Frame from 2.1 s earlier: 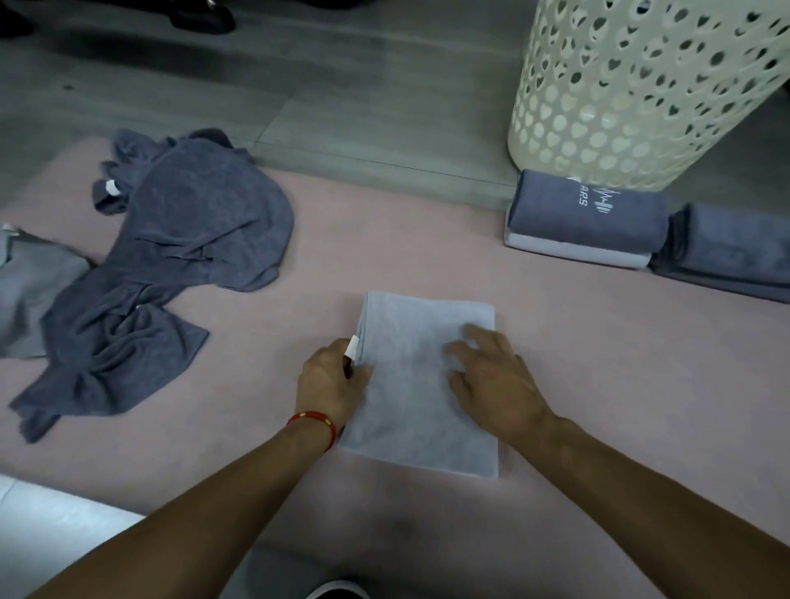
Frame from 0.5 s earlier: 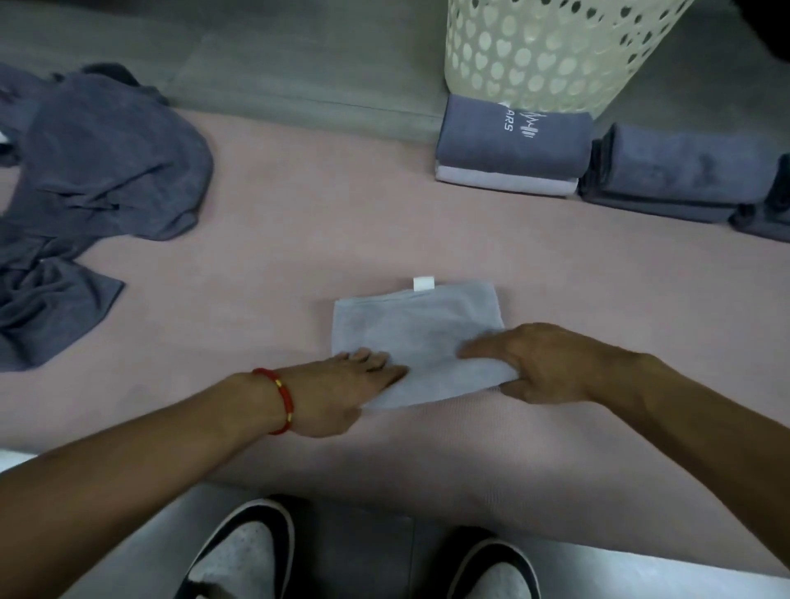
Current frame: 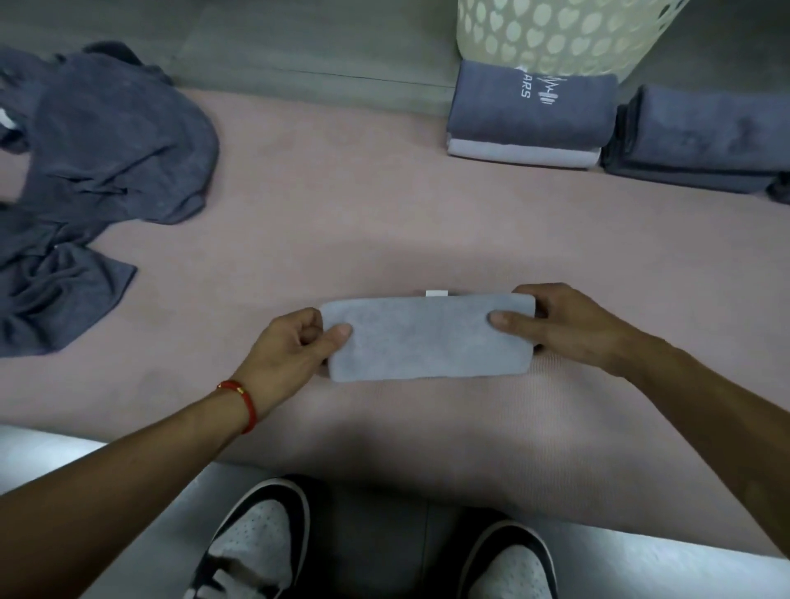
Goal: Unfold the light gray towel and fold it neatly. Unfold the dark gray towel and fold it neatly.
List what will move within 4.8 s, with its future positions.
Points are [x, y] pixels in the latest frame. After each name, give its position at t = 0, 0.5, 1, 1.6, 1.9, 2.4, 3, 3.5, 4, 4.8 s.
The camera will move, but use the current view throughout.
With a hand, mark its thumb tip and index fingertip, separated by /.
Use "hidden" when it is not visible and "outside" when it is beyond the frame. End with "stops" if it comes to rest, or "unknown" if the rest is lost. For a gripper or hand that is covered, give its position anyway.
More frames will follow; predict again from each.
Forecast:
light gray towel: [428, 337] [416, 337] [426, 336] [431, 338] [452, 299] [548, 57] [531, 81] [526, 94] [532, 81] [546, 76]
left hand: [351, 327]/[345, 334] [350, 316]/[338, 337] [357, 311]/[340, 322] [361, 321]/[354, 316] [385, 263]/[378, 270] [481, 14]/[476, 29] [524, 42]/[522, 16] [519, 136]/[519, 68] [514, 119]/[527, 46] [162, 263]/[137, 220]
right hand: [492, 315]/[490, 317] [430, 321]/[438, 283] [467, 292]/[453, 294] [484, 312]/[494, 323] [523, 270]/[516, 282] [637, 28]/[632, 37] [560, 69]/[568, 51] [552, 83]/[565, 66] [558, 67]/[574, 34] [306, 227]/[279, 199]

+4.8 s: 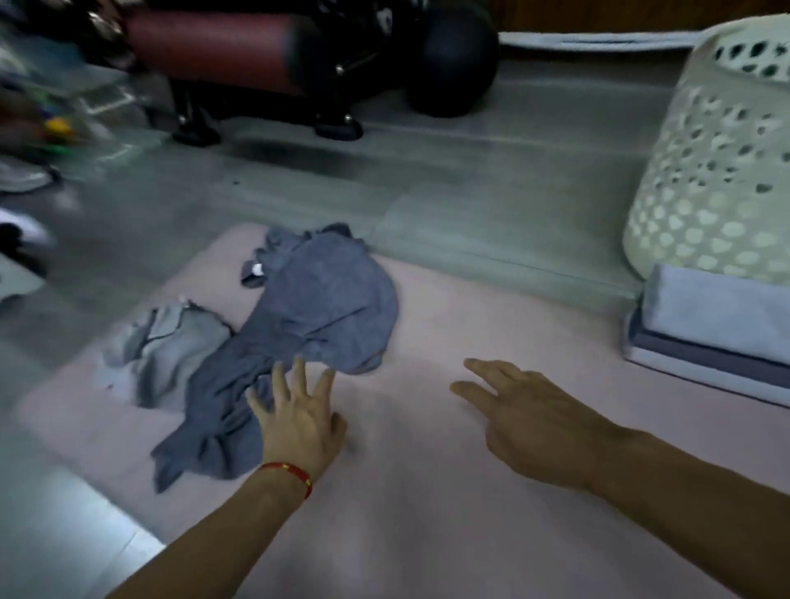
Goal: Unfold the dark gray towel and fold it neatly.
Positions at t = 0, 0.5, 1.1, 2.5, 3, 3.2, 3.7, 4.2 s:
dark gray towel with logo: [284, 333] [298, 351] [464, 440] [560, 569] [560, 560] [582, 550] [675, 492] outside
left hand: [337, 422]/[328, 377] [311, 436]/[322, 441] [426, 402]/[407, 363] [519, 493]/[504, 475] [424, 373]/[440, 351] [430, 364]/[447, 358] [618, 260]/[615, 262] outside
right hand: [502, 442]/[469, 397] [347, 432]/[342, 412] outside [544, 518]/[537, 469] [563, 516]/[527, 483] [635, 511]/[592, 485] outside unknown

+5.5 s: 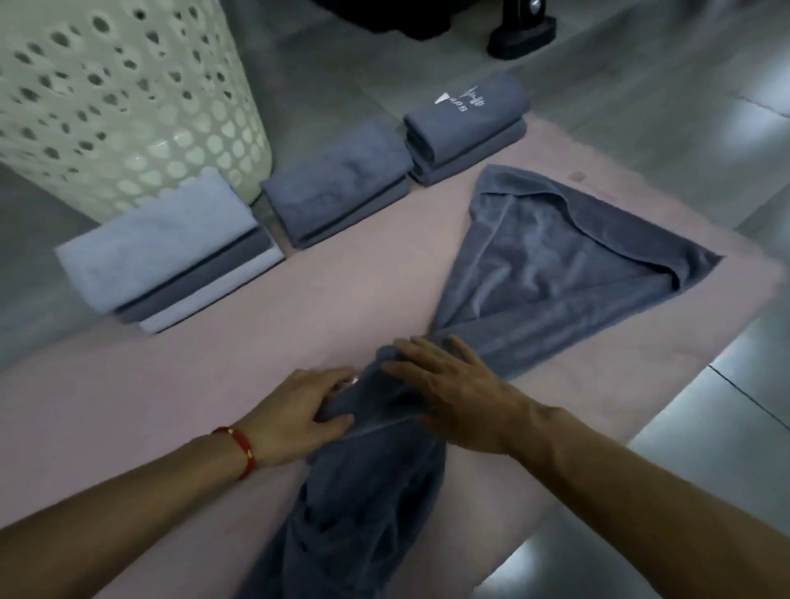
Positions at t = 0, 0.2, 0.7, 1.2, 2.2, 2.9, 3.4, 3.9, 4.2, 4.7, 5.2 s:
dark gray towel with logo: [475, 340] [449, 358] [465, 401] [369, 416] [253, 538] [199, 494] [240, 522] [230, 515] [206, 528] [190, 530] [239, 434]
left hand: [361, 416]/[361, 388] [398, 498]/[396, 472] [414, 558]/[399, 488] [177, 436]/[184, 419] outside outside outside outside outside outside outside
right hand: [419, 415]/[387, 360] [428, 448]/[393, 424] [449, 499]/[460, 452] [399, 405]/[375, 390] [131, 470]/[91, 434] outside outside outside outside outside [203, 571]/[170, 541]

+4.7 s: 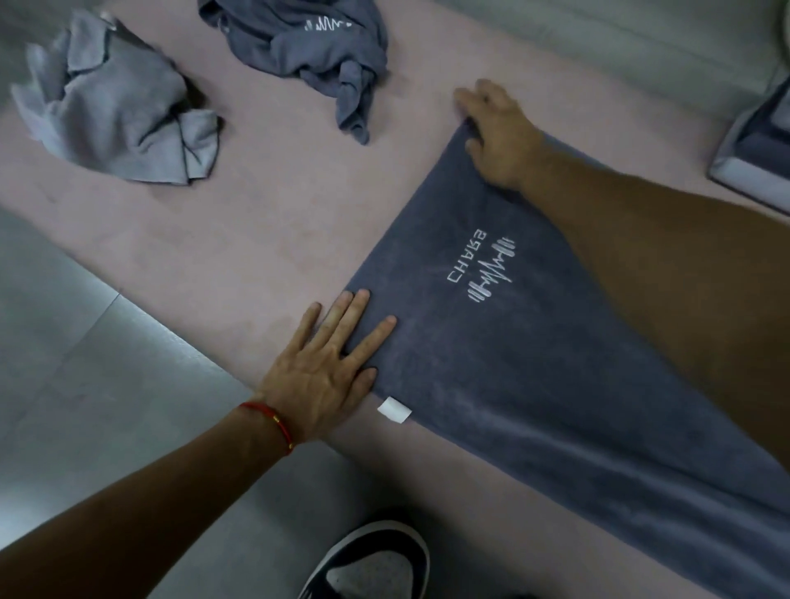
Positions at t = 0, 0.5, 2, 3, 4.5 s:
dark gray towel with logo: [580, 364] [759, 394] outside [746, 500] outside
left hand: [373, 366]/[383, 316] [475, 413]/[490, 360] outside outside outside
right hand: [474, 140]/[466, 96] [565, 404]/[556, 348] outside outside outside

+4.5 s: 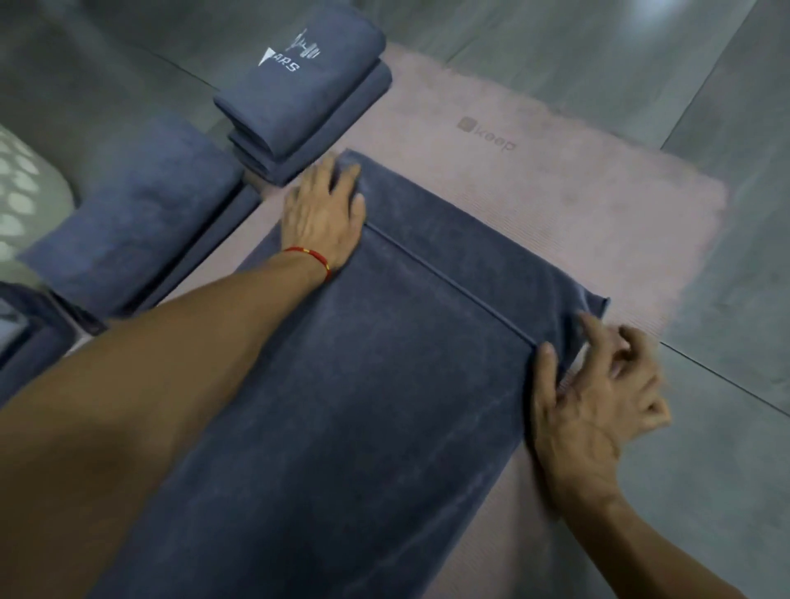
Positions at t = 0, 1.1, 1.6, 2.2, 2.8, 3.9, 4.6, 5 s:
dark gray towel with logo: [333, 420] [222, 472] [167, 557] outside [242, 506] [312, 442] [389, 360] [369, 367]
left hand: [356, 199]/[348, 168] [19, 531]/[20, 484] outside outside outside [179, 178]/[189, 156] [328, 151]/[332, 145] [332, 159]/[345, 147]
right hand: [549, 345]/[584, 321] outside/[136, 525] outside outside outside [602, 383]/[583, 374] [605, 297]/[602, 292] [601, 300]/[599, 304]

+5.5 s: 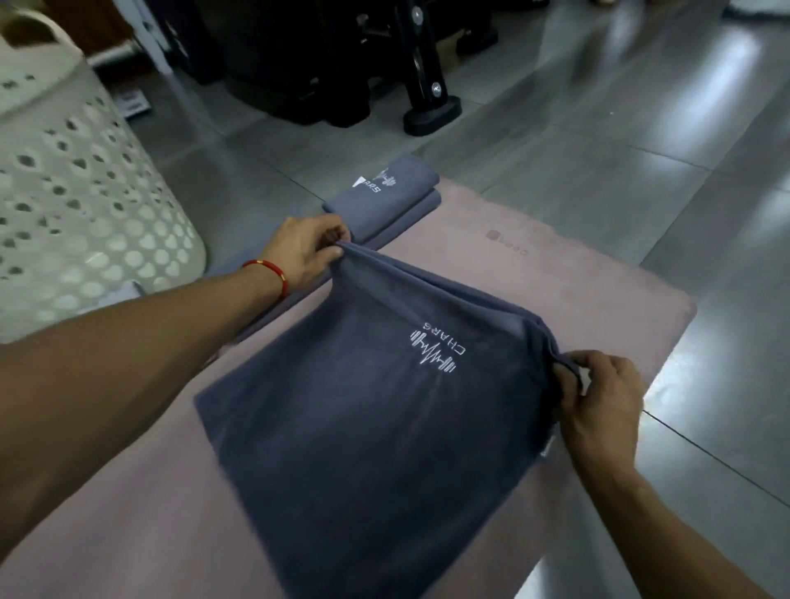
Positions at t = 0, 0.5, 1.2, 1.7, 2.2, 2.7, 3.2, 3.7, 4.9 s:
dark gray towel with logo: [383, 420] [128, 433] outside outside outside outside outside outside outside
left hand: [331, 253]/[339, 245] outside unknown
right hand: [565, 364]/[563, 363] [223, 148]/[274, 141] outside outside [287, 554]/[278, 545] outside/[359, 582] [300, 571]/[323, 538] [198, 416]/[214, 414] [174, 389]/[181, 382]

